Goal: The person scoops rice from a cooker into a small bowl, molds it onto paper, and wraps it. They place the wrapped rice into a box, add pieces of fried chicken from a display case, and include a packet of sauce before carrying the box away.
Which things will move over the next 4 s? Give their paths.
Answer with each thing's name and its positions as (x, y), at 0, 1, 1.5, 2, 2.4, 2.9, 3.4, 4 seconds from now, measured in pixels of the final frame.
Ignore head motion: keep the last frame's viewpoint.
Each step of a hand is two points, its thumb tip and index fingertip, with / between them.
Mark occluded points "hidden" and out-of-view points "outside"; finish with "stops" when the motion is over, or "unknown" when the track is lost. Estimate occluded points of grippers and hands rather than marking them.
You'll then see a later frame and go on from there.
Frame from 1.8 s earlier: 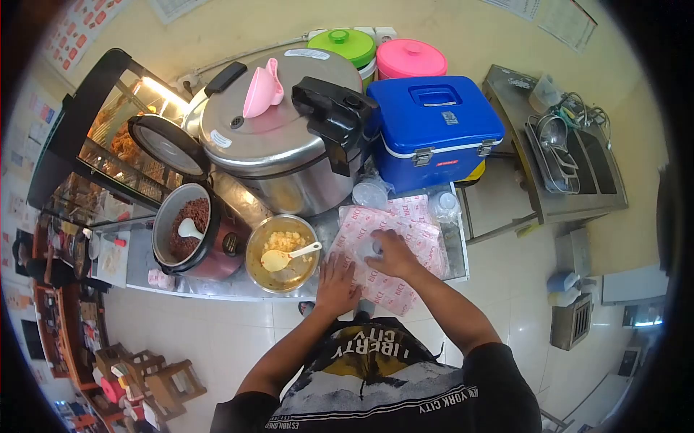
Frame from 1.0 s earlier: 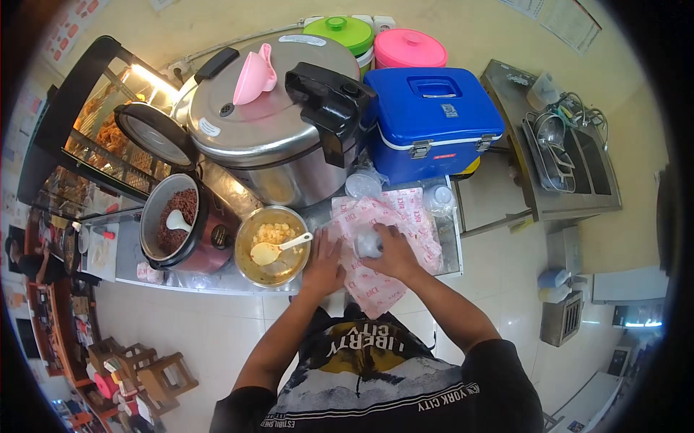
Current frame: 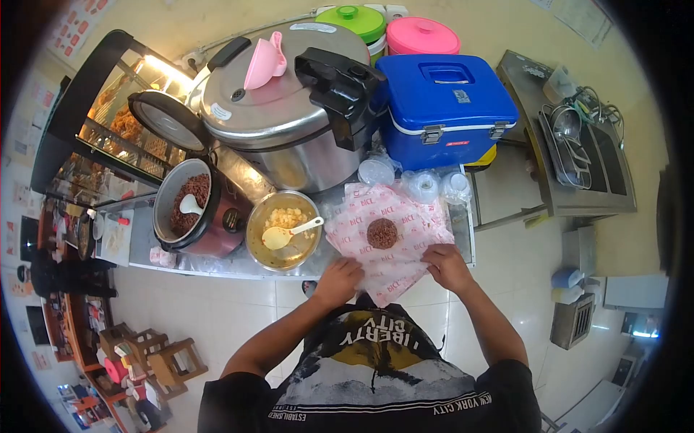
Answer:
red rice portion with printed paper wrapper: (383, 237) (374, 233) (378, 238) (383, 249) (391, 248) (391, 237) (391, 252) (382, 239)
left hand: (359, 281)/(366, 270) (388, 277)/(388, 252) (386, 262)/(390, 243) (376, 254)/(369, 236) (369, 260)/(373, 254) (374, 236)/(374, 230) (384, 267)/(375, 254) (376, 231)/(383, 232)
right hand: (427, 265)/(429, 262) (387, 224)/(386, 209) (398, 244)/(395, 238) (404, 264)/(397, 249) (411, 264)/(410, 255) (409, 239)/(411, 228) (407, 267)/(409, 251) (388, 255)/(387, 238)

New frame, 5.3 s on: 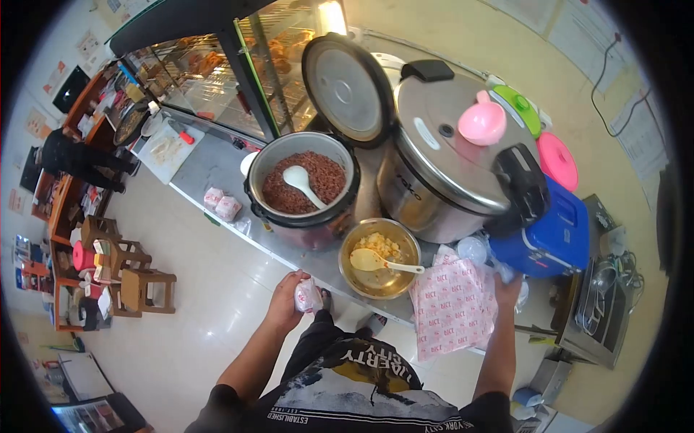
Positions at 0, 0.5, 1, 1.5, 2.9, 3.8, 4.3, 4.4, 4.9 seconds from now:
clear plastic rice mold bowl: (504, 270) (466, 308) stops
red rice portion with printed paper wrapper: (308, 296) (251, 267) (231, 282) (210, 258) (244, 221) (587, 217) (586, 216) (588, 212) (570, 177)
white rice paddle: (301, 183) (301, 183) (293, 181) (350, 85) (293, 146) (545, 143) hidden hidden hidden
black rice cooker lid: (347, 90) (347, 90) (347, 90) (320, 102) (309, 177) stops
round pink lid: (557, 161) (557, 161) (557, 161) (557, 161) (557, 161) (557, 161) (554, 163) (553, 161) (567, 149)
left hand: (300, 276)/(310, 276) (234, 246)/(248, 250) (218, 266)/(229, 268) (195, 239)/(209, 238) (228, 210)/(244, 206) (591, 240)/(600, 218) (568, 165)/(562, 149) (569, 163)/(563, 149) (578, 138)/(567, 129)
right hand: (495, 275)/(517, 263) (366, 246)/(366, 223) (303, 183)/(303, 161) (332, 110)/(353, 82) (301, 146)/(295, 141) (592, 210)/(595, 209) (596, 210)/(590, 213) (599, 204)/(590, 209) (579, 168)/(572, 179)

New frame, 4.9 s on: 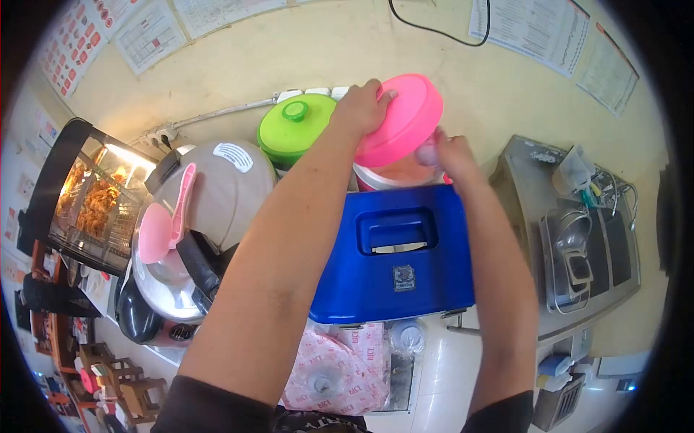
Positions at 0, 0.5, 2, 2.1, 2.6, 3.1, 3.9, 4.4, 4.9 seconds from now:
round pink lid: (398, 118) (388, 148) hidden hidden hidden hidden hidden hidden hidden
left hand: (394, 94)/(378, 92) (426, 151)/(401, 120) (162, 419)/(172, 421) (168, 421)/(177, 425) (133, 394)/(137, 398) (106, 359)/(108, 361) (125, 375)/(129, 386) (128, 387)/(134, 391) (127, 389)/(130, 387)
right hand: (435, 131)/(438, 151) (475, 200)/(475, 196) (176, 363)/(187, 365) (167, 356)/(176, 355) (119, 336)/(126, 335) (137, 356)/(144, 363) (133, 367)/(136, 370) (145, 373)/(147, 375) (142, 380)/(147, 384)

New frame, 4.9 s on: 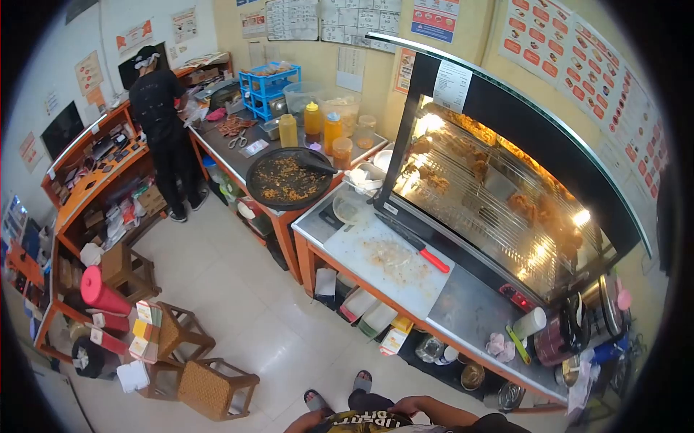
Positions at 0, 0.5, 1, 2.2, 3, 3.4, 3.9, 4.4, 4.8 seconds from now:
paper takeout box: hidden hidden (367, 320) (385, 322) (393, 399) (388, 400) (398, 394) (422, 390) (426, 384)
left hand: (327, 423)/(332, 419) (323, 430)/(324, 431) (343, 390)/(340, 393) (356, 328)/(355, 326) (371, 397)/(372, 406) (369, 398)/(366, 400) (394, 381)/(391, 378) (432, 373)/(432, 364) (435, 366)/(435, 356)
right hand: (387, 412)/(393, 418) outside (366, 332)/(368, 332) (405, 312)/(400, 309) (383, 418)/(382, 412) (436, 348)/(436, 351) stops

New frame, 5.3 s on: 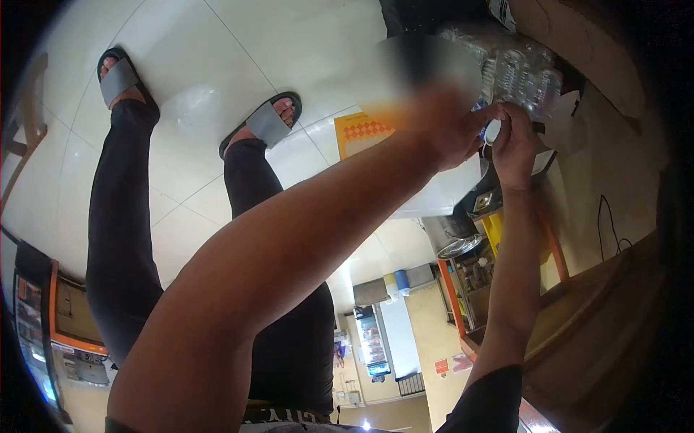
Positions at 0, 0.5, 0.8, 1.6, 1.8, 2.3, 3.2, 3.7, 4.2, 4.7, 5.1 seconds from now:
paper takeout box: (407, 168) (378, 143) (393, 148) (409, 176) (404, 173) (67, 277) hidden hidden hidden hidden hidden
clear plastic clamshell container: hidden (527, 83) (529, 88) (594, 161) (568, 160) outside hidden hidden hidden hidden hidden
plastic bag of clear containers: (502, 74) (498, 70) (499, 68) (563, 70) (587, 52) hidden hidden hidden hidden hidden hidden
left hand: (479, 142)/(495, 109) (462, 138)/(488, 107) (468, 137)/(493, 105) (480, 141)/(487, 99) (484, 130)/(473, 90) unknown
right hand: (506, 115)/(501, 104) (519, 114)/(515, 106) (508, 112)/(502, 103) (574, 206)/(587, 195) (568, 184)/(582, 187) outside unknown

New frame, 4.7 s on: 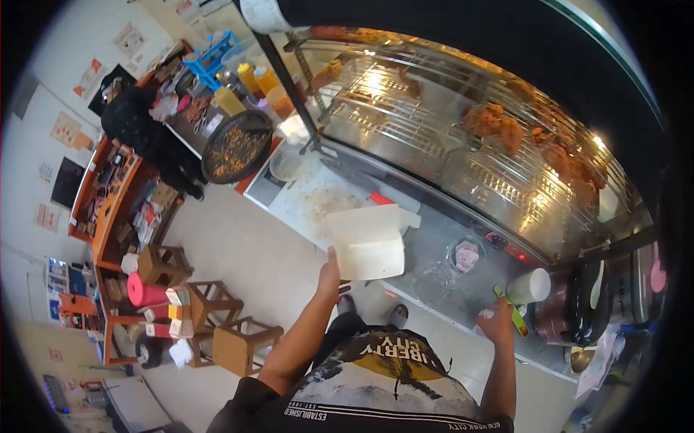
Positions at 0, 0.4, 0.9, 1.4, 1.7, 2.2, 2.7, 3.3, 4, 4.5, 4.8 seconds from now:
paper takeout box: (369, 245) (379, 248) (375, 234) (368, 228) stops
paper-wrapped rice packet: (487, 318) (369, 247) (379, 239) stops
sliding glass door: (380, 114) (380, 114) (380, 114) (380, 114) (380, 114) (380, 114) (411, 111) (545, 185) stops
piece of fried chicken: hidden hidden (328, 73) (328, 73) (328, 73) (328, 73) (328, 73) (328, 73) (330, 111) (414, 239) (408, 234)
left hand: (334, 250)/(346, 260) (352, 248)/(352, 263) (330, 215)/(328, 209) (300, 214)/(304, 211) (295, 217)/(300, 213) (299, 231)/(304, 224) (309, 93)/(293, 79) (300, 141)/(302, 125) (260, 302)/(254, 306) (264, 249)/(263, 253) (305, 253)/(309, 252)
right hand: (480, 318)/(495, 300) (361, 253)/(376, 234) (379, 239)/(395, 231) (323, 191)/(328, 182) (337, 177)/(325, 168) (371, 166)/(345, 136) (343, 237)/(347, 225) (320, 134)/(340, 116) (322, 121)/(344, 97) (402, 245)/(423, 236) (377, 243)/(398, 230)

